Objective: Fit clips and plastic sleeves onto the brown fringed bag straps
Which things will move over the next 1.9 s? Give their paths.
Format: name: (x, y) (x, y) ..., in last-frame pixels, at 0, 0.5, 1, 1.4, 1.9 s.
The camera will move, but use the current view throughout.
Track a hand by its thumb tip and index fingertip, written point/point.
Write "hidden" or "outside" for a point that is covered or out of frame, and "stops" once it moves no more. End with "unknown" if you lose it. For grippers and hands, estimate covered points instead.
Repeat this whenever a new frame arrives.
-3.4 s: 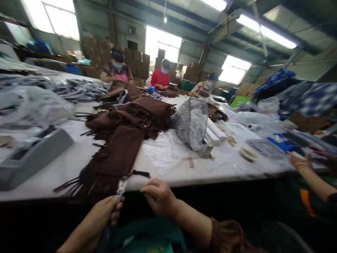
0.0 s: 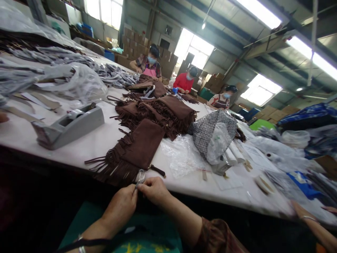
left hand: (136, 188)/(138, 197) (135, 191)/(137, 198) (144, 188)/(139, 199) (137, 189)/(138, 194) unknown
right hand: (138, 186)/(141, 193) (141, 188)/(144, 194) (142, 193)/(139, 195) (139, 189)/(139, 191) (135, 190)/(135, 194)

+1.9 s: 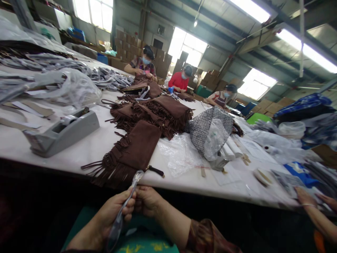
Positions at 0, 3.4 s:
right hand: (133, 191)/(134, 195) (199, 141)/(200, 142)

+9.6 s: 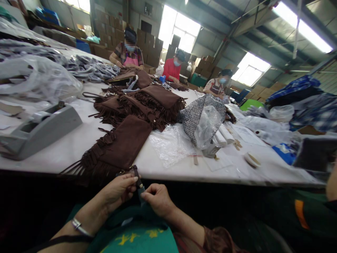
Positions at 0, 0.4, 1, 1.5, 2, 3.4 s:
small clear plastic sleeve: (142, 195) (144, 194) (141, 185) (143, 195) (142, 194) (141, 190)
right hand: (143, 195)/(143, 198) (145, 192)/(147, 195) (142, 181)/(143, 186) (144, 192)/(145, 196) (143, 193)/(144, 196) (139, 179)/(143, 188)

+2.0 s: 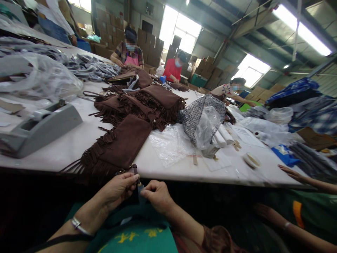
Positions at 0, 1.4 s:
right hand: (142, 192)/(143, 195) (139, 179)/(143, 188)

